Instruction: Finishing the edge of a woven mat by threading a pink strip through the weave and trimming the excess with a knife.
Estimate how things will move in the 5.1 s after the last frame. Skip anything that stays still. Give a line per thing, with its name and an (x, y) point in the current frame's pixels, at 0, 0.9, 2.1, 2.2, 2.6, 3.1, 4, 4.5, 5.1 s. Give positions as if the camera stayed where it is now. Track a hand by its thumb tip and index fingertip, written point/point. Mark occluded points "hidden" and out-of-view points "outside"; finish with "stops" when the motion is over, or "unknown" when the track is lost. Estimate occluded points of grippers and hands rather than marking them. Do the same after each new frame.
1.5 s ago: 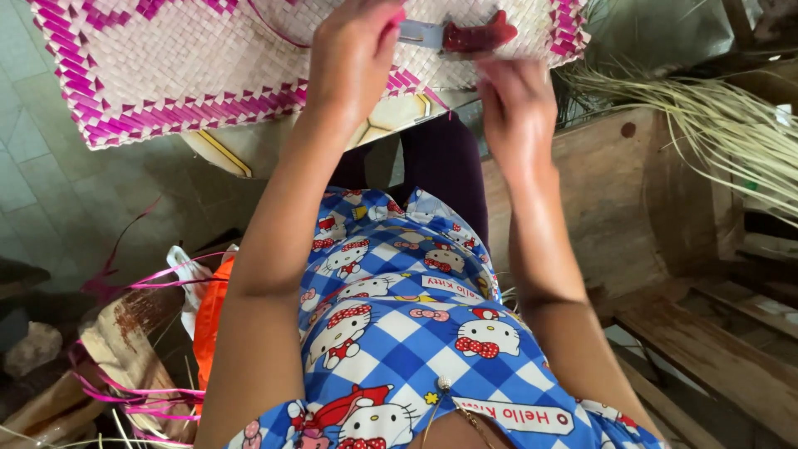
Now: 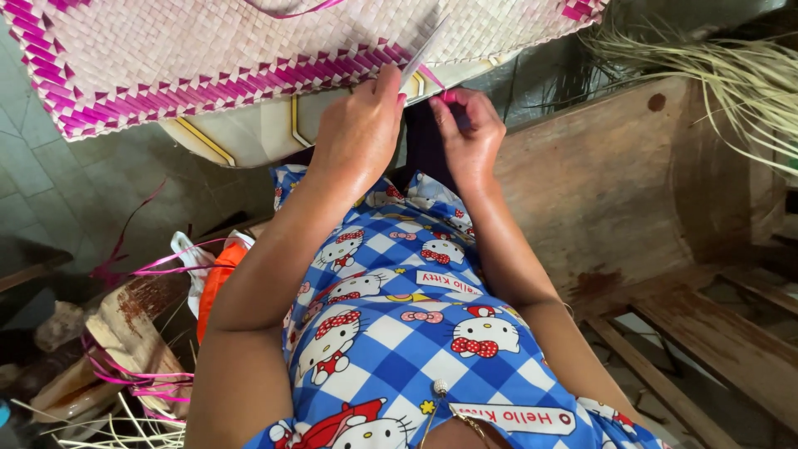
left hand: (402, 98)/(391, 77) (403, 101)/(396, 77) (399, 98)/(394, 90) (398, 98)/(395, 88) (386, 102)/(394, 73) (383, 104)/(394, 75) (412, 111)/(390, 85) (318, 34)/(321, 2) outside
right hand: (435, 99)/(444, 100) (438, 96)/(447, 98) (440, 91)/(442, 82) (438, 90)/(442, 83) (435, 71)/(441, 71) unknown

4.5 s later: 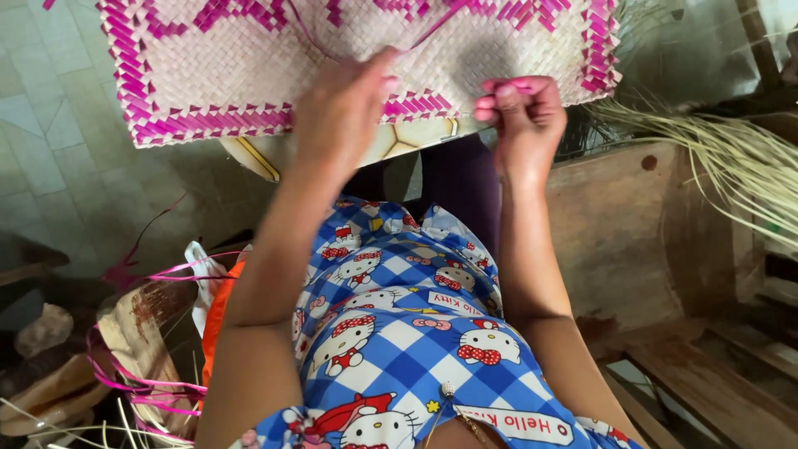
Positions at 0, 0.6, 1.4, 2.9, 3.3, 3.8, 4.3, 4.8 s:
long pink strip: (424, 36) (424, 36) (424, 36) (424, 36) (424, 36) (424, 36) (424, 36) (390, 40)
long metal needle: hidden hidden hidden hidden (362, 140) (393, 111) (427, 79) (463, 46)
left hand: (386, 77)/(393, 53) (321, 15)/(325, 8) (514, 110)/(507, 92) (409, 114)/(395, 92) (339, 125)/(336, 120) (331, 119)/(328, 109) (402, 136)/(411, 124) (376, 47)/(371, 55)
right hand: (502, 87)/(509, 88) (516, 96)/(525, 99) (542, 73)/(549, 78) (517, 189)/(519, 184) (524, 222)/(535, 205) (410, 82)/(411, 54) (422, 110)/(410, 116) (450, 45)/(458, 43)

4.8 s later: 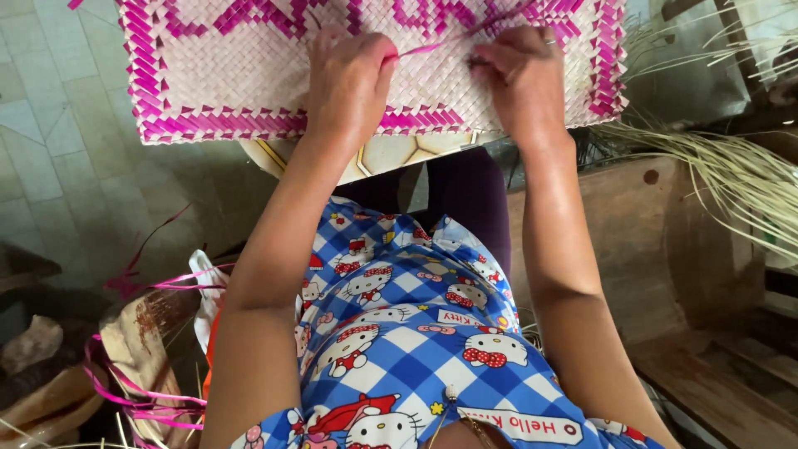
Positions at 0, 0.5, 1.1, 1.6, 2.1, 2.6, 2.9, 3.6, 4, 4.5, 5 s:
long pink strip: (411, 51) (424, 118) (410, 124) (476, 140) (458, 113) (452, 114) (450, 109) (556, 145) (505, 170) (474, 133) (476, 151)
long metal needle: (479, 62) (496, 58) stops
left hand: (395, 58)/(390, 65) (419, 126)/(417, 112) (386, 133)/(384, 143) (461, 128)/(465, 138) (416, 84)/(416, 85) (345, 58)/(348, 55) (307, 51)/(326, 56) (507, 183)/(535, 175) (504, 146)/(501, 146) (419, 77)/(420, 72) outside
right hand: (468, 60)/(476, 59) (421, 109)/(432, 103) (584, 82)/(562, 69) (468, 141)/(480, 142) (567, 180)/(566, 186) (608, 204)/(598, 203) (587, 208)/(582, 211) (510, 205)/(504, 217) (525, 213)/(518, 221) (560, 226)/(556, 230) (580, 242)/(576, 252)

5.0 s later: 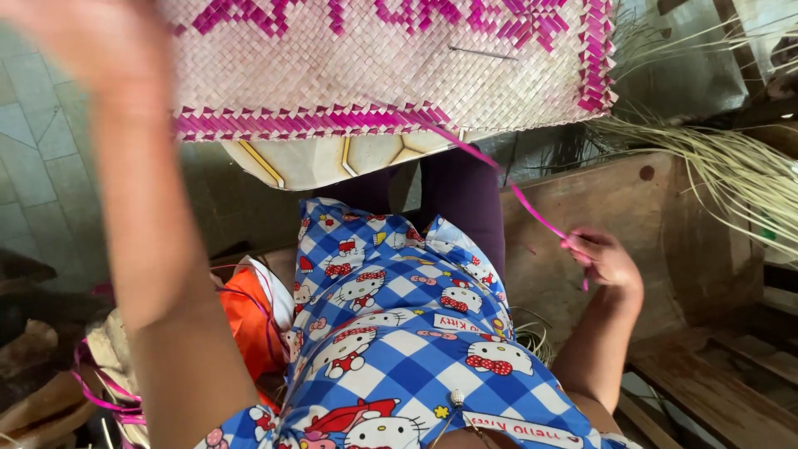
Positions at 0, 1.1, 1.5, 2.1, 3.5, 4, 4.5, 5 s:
long pink strip: (468, 147) (419, 205) (384, 214) (435, 215) (442, 201) (443, 205) (472, 171) (429, 163)
left hand: outside (414, 215)/(389, 241) (349, 234)/(338, 269) (406, 225)/(417, 217) (421, 186)/(412, 192) (450, 191)/(451, 169) (459, 182)/(465, 183) (283, 167)/(297, 150)
right hand: (573, 238)/(570, 248) (468, 166)/(472, 168) (612, 126)/(611, 123) (485, 176)/(461, 171) (450, 215)/(451, 213) (440, 214)/(439, 215) (486, 180)/(490, 171) (624, 135)/(623, 141)

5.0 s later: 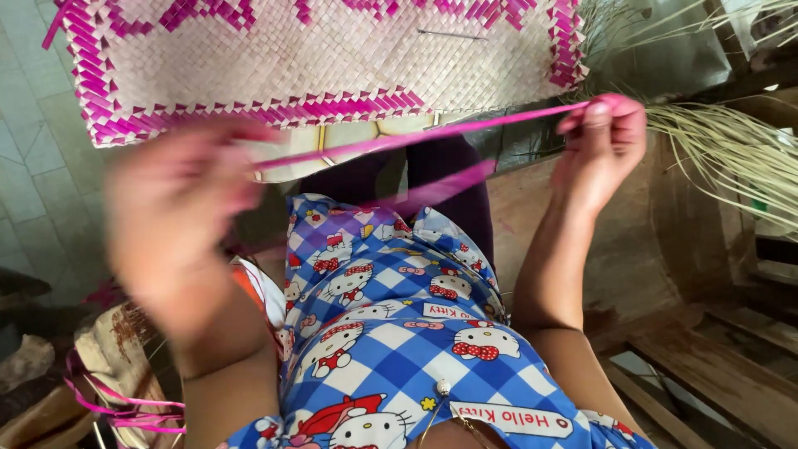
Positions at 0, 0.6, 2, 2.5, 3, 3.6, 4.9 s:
knife with red-brown handle: hidden hidden hidden hidden hidden (424, 79) (443, 134)
long pink strip: (399, 140) (446, 137) (426, 131) (266, 107) (232, 31) (391, 147) (429, 139)
left hand: (245, 145)/(261, 130) (447, 141)/(445, 126) (421, 141)/(415, 139) (267, 107)/(274, 102) (246, 46)/(244, 35) (395, 155)/(392, 145) (431, 148)/(428, 128)
right hand: (595, 103)/(594, 109) (454, 130)/(457, 135) (436, 115)/(437, 111) unknown

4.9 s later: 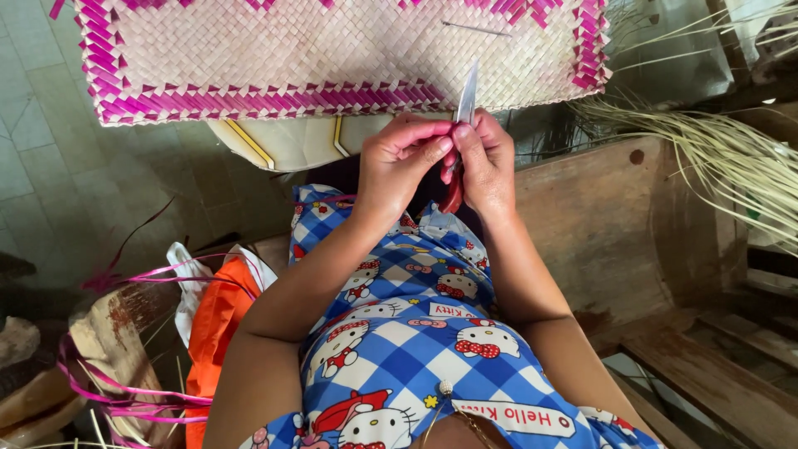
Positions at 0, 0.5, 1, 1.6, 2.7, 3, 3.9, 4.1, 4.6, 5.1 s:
knife with red-brown handle: (463, 127) (518, 133) (554, 60) (541, 87) (541, 203) (513, 223) hidden hidden (525, 229) hidden
long pink strip: (449, 132) (403, 85) (425, 104) (436, 97) (419, 109) (427, 111) (451, 139) (444, 145) (410, 101) (424, 117)
long metal needle: (476, 29) (476, 29) (476, 29) (476, 29) (476, 29) (476, 29) (476, 29) (476, 29) (469, 16) (437, 128)
left hand: (453, 141)/(451, 120) (398, 92)/(400, 84) (419, 116)/(421, 106) (430, 103)/(431, 101) (412, 114)/(415, 105) (422, 124)/(425, 106) (446, 143)/(450, 134) (441, 147)/(444, 137) (404, 108)/(411, 103) (434, 119)/(430, 108)
right hand: (462, 124)/(455, 143) (521, 98)/(508, 130) (533, 74)/(538, 70) (517, 93)/(524, 90) (547, 202)/(550, 197) (517, 221)/(521, 215) (471, 162)/(479, 150) (441, 146)/(446, 144) (481, 14)/(483, 16) (431, 109)/(434, 119)

